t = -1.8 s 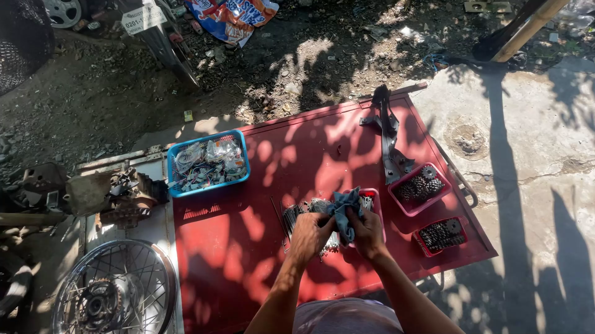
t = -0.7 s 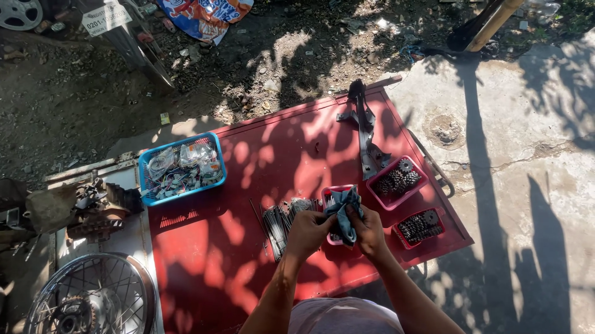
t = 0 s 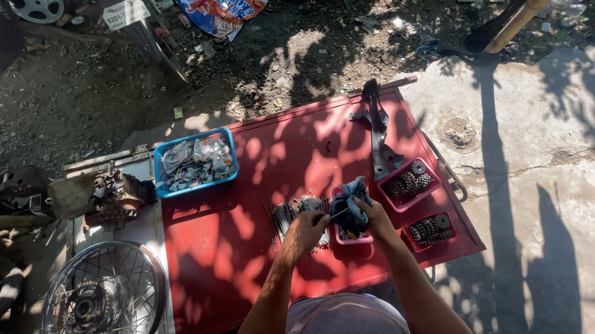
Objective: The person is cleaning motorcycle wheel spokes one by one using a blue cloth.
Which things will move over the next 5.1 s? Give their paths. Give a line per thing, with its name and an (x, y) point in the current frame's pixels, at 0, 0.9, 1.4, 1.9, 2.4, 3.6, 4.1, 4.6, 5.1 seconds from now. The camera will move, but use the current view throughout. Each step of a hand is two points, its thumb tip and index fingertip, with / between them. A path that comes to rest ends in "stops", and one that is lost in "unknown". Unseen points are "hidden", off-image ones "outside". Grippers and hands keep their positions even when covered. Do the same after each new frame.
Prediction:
blue cloth: (350, 207) (352, 258) (351, 260) (343, 246) (321, 268) (316, 264) (320, 245) (302, 259) (300, 221)
metal wheel spoke: (335, 215) (347, 234) hidden hidden hidden (295, 241) (265, 242) (262, 220) (264, 210)
left hand: (328, 217)/(330, 230) (344, 221)/(345, 223) (344, 240)/(347, 237) (331, 230)/(328, 231) (307, 252)/(307, 254) (303, 245)/(304, 247) (275, 237)/(278, 241) (270, 219)/(272, 222) (278, 212)/(282, 208)
right hand: (353, 197)/(354, 208) (343, 241)/(342, 234) (345, 243)/(345, 247) (338, 232)/(342, 228) (317, 256)/(319, 253) (307, 251)/(309, 253) (324, 228)/(321, 228) (301, 248)/(300, 242) (303, 228)/(296, 226)

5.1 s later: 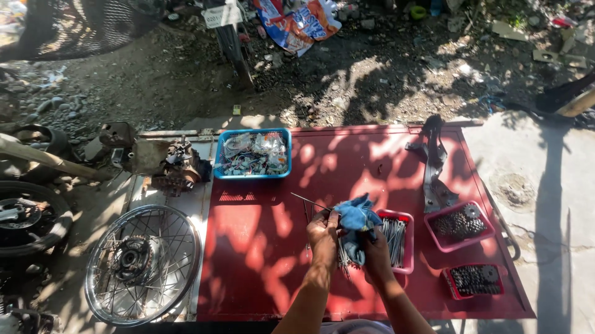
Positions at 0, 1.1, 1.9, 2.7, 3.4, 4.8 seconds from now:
blue cloth: (356, 223) (365, 213) (363, 219) (356, 251) (362, 235) (366, 252)
metal wheel spoke: (322, 207) (334, 188) (328, 190) (335, 183) (327, 178) (336, 189)
left hand: (336, 211)/(339, 209) (344, 194)/(349, 195) (338, 194)/(346, 193) (345, 191)/(354, 193) (335, 184)/(343, 183) (343, 195)/(351, 193)
right hand: (358, 230)/(351, 227) (367, 217)/(370, 228) (370, 212)/(360, 204) (370, 214)/(355, 216) (389, 207)/(373, 207) (368, 221)/(362, 218)

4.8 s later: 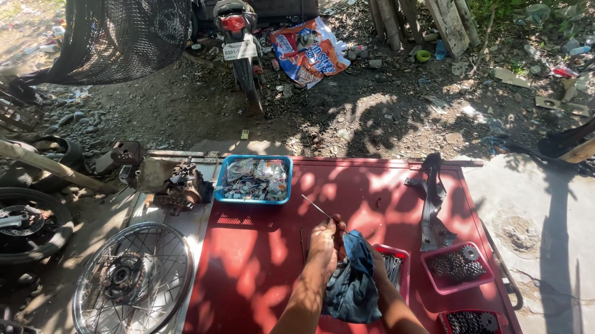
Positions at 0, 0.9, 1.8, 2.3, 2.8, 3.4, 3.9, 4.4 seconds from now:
blue cloth: (353, 280) (366, 257) (363, 264) (350, 273) (371, 255) (343, 293) (368, 274) (367, 258)
metal wheel spoke: (324, 213) hidden (330, 216) (338, 212) (351, 243) (341, 229) (333, 218) (335, 226)
left hand: (331, 219)/(339, 218) (363, 238)/(371, 232) (350, 220)/(352, 221) (343, 222)/(351, 221) (372, 250)/(373, 248) (385, 245)/(380, 231) (355, 223)/(364, 221) (363, 227)/(358, 224)
right hand: (357, 248)/(352, 245) (358, 234)/(354, 248) (366, 239)/(354, 247) (357, 243)/(361, 223) (373, 250)/(362, 238) (361, 244)/(348, 251) (382, 255)/(381, 233) (385, 231)/(373, 249)

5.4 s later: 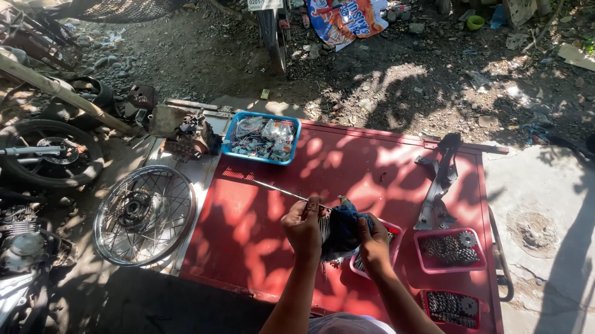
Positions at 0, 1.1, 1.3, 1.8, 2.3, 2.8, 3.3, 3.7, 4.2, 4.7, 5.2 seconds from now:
blue cloth: (343, 228) (313, 231) (299, 217) (304, 210) (321, 205) (369, 201) (360, 211) (347, 217) (360, 209) (372, 215) (377, 220)
metal wheel spoke: (296, 196) (254, 194) (279, 186) (319, 211) (354, 197) (357, 205) (351, 216) (354, 214) stops
left hand: (315, 197)/(322, 205) (259, 190)/(270, 194) (290, 202)/(295, 212) (311, 218)/(302, 240) (309, 218)/(310, 225) (317, 217)/(314, 233) (332, 224)/(324, 233) (333, 216)/(332, 223) (331, 219)/(325, 233) (335, 224)/(326, 237) (326, 218)/(321, 234)
right hand: (361, 219)/(353, 226) (343, 210)/(328, 219) (294, 222)/(298, 219) (318, 213)/(307, 217) (313, 231)/(319, 208) (411, 193)/(394, 182) (388, 196)/(372, 192) (356, 215)/(347, 210) (397, 204)/(384, 197) (396, 208)/(388, 202) (409, 206)/(400, 198)

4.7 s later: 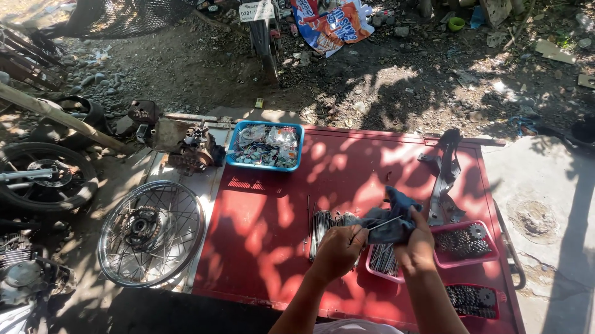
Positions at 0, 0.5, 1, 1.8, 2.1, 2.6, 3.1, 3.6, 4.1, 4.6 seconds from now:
blue cloth: (390, 220) (398, 224) (395, 223) (404, 210) (355, 222) (365, 223) (344, 238) (361, 248) (381, 290) (383, 285)
metal wheel spoke: (382, 225) (382, 222) (384, 220) (390, 216) (373, 217) (347, 219) (315, 201) (338, 205) hidden hidden
left hand: (364, 233)/(355, 248) (353, 228)/(349, 245) (359, 224)/(356, 243) (364, 224)/(363, 243) (367, 226)/(370, 234) (318, 216)/(317, 235) (326, 216)/(322, 211) (348, 223)/(343, 220) (377, 272)/(378, 265) (370, 277)/(371, 273)
right hand: (415, 210)/(404, 205) (430, 207)/(418, 200) (420, 207)/(410, 202) (432, 195)/(421, 190) (371, 221)/(360, 225) (392, 211)/(386, 214) (334, 242)/(336, 236) (374, 225)/(372, 251) (376, 263)/(377, 264) (386, 269)/(395, 269)

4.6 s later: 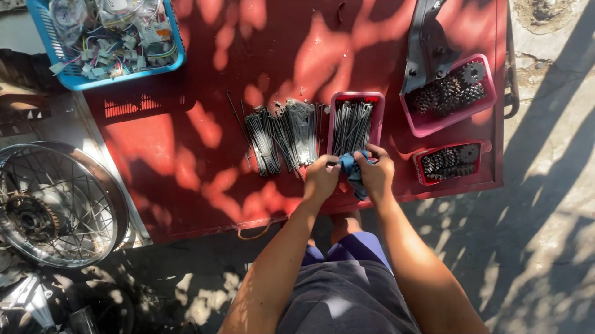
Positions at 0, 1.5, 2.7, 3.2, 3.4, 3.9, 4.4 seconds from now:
blue cloth: (353, 172) (317, 197) (294, 198) (294, 203) (290, 197) (296, 199) (313, 194)
left hand: (337, 168)/(337, 161) (319, 179)/(322, 182) (291, 170)/(288, 168) (284, 171)/(289, 174) (286, 165)/(289, 166) (293, 171)/(295, 168) (288, 190)/(294, 185)
right hand: (356, 154)/(367, 145) (319, 177)/(321, 177) (291, 173)/(291, 175) (285, 188)/(289, 183) (286, 184)/(288, 183) (292, 181)/(295, 177) (351, 179)/(332, 188)

